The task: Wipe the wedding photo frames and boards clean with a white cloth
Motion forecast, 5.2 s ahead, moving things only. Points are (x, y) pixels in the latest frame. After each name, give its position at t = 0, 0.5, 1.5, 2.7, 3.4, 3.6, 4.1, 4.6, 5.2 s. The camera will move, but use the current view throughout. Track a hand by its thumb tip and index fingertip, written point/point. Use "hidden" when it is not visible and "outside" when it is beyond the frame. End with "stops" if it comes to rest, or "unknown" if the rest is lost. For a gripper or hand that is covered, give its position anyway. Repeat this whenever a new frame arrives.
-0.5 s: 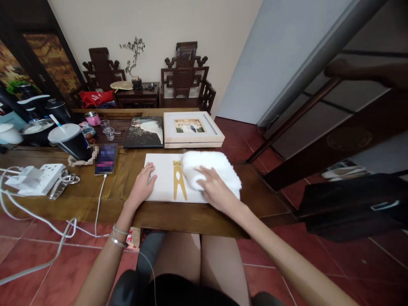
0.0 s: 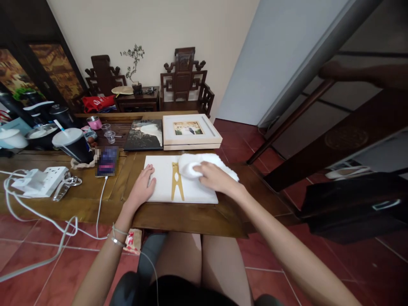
white cloth: (203, 165) (218, 191) (217, 185) (203, 164) (196, 162) (196, 178) (190, 162) (189, 198) (181, 182)
right hand: (205, 176)/(196, 179) (223, 218)/(205, 220) (219, 206)/(203, 206) (204, 184)/(195, 182) (191, 173)/(182, 172) (190, 200)/(177, 196) (185, 173)/(174, 171) (179, 222)/(169, 222) (170, 209)/(162, 206)

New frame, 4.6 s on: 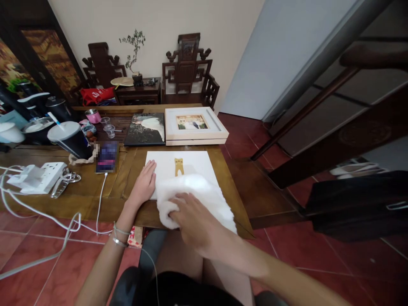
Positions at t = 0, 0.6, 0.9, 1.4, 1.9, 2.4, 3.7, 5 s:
white cloth: (193, 196) (184, 180) (184, 184) (177, 179) (176, 151) hidden (225, 195) (204, 156)
left hand: (155, 174)/(158, 164) (154, 173)/(158, 163) (154, 174)/(158, 164) (148, 167)/(152, 158) (157, 174)/(159, 166) stops
right hand: (182, 222)/(171, 221) (173, 207)/(164, 204) (181, 201)/(170, 203) (175, 205)/(164, 207) (164, 159)/(159, 161) unknown

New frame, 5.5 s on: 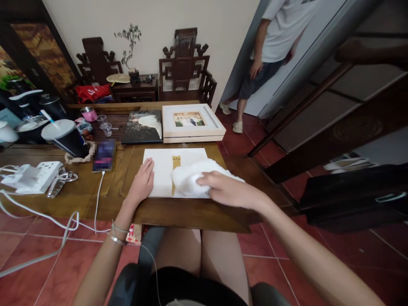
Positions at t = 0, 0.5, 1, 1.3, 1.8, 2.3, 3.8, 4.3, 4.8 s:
white cloth: (201, 176) (195, 172) (188, 156) (187, 173) (174, 151) (183, 183) (169, 146) (215, 172) (202, 152)
right hand: (213, 187)/(203, 193) (192, 195)/(178, 192) (178, 167)/(170, 166) (178, 194)/(169, 194) (167, 164)/(161, 165) (180, 203)/(171, 208) (164, 150)/(161, 152) (213, 190)/(201, 190) (205, 154)/(199, 155)

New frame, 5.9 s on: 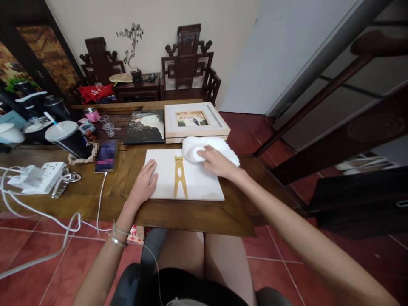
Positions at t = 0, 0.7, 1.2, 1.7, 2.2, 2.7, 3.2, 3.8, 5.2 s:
white cloth: (209, 150) (212, 165) (218, 182) (206, 151) (220, 190) (196, 163) (191, 165) (192, 191) (183, 182)
right hand: (209, 167)/(203, 167) (213, 163)/(207, 166) (222, 212)/(208, 213) (205, 167)/(193, 165) (231, 220)/(211, 220) (188, 185)/(175, 180) (187, 184)/(175, 180) (181, 213)/(168, 208) (178, 208)/(167, 207)

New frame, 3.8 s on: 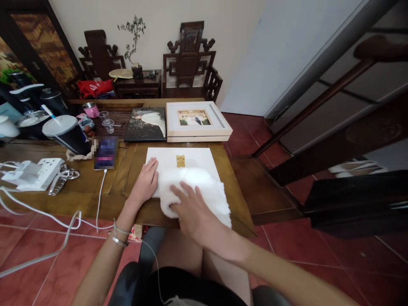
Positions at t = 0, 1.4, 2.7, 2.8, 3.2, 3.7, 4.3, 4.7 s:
white cloth: (193, 190) (185, 181) (168, 145) (173, 145) (214, 155) (215, 161) (226, 184) (209, 148)
right hand: (183, 212)/(169, 207) (179, 208)/(167, 206) (153, 153)/(151, 153) (160, 152)/(158, 152) (213, 174)/(203, 174) (209, 176)/(201, 178) (222, 207)/(213, 210) (199, 156)/(197, 157)

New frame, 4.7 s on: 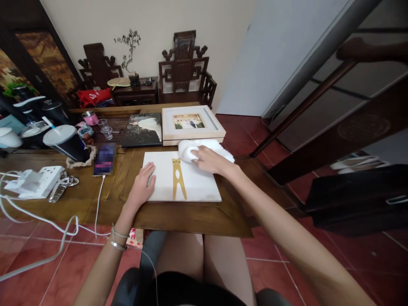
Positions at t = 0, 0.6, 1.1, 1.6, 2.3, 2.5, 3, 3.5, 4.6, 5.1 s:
white cloth: (204, 151) (217, 182) (215, 176) (207, 159) (212, 180) (197, 158) (196, 197) (189, 166) (188, 187) (172, 175)
left hand: (155, 176)/(158, 167) (155, 176)/(159, 167) (155, 176)/(158, 167) (155, 176)/(158, 167) (156, 177)/(158, 167) (155, 176)/(158, 167) (155, 177)/(158, 167) (155, 177)/(158, 167) (155, 177)/(159, 167) (137, 165)/(143, 157)
right hand: (194, 159)/(192, 161) (214, 202)/(206, 205) (208, 200)/(201, 201) (198, 170)/(194, 171) (209, 198)/(199, 200) (185, 164)/(180, 166) (189, 228)/(176, 222) (180, 184)/(172, 182) (182, 209)/(170, 208) (163, 204)/(155, 200)

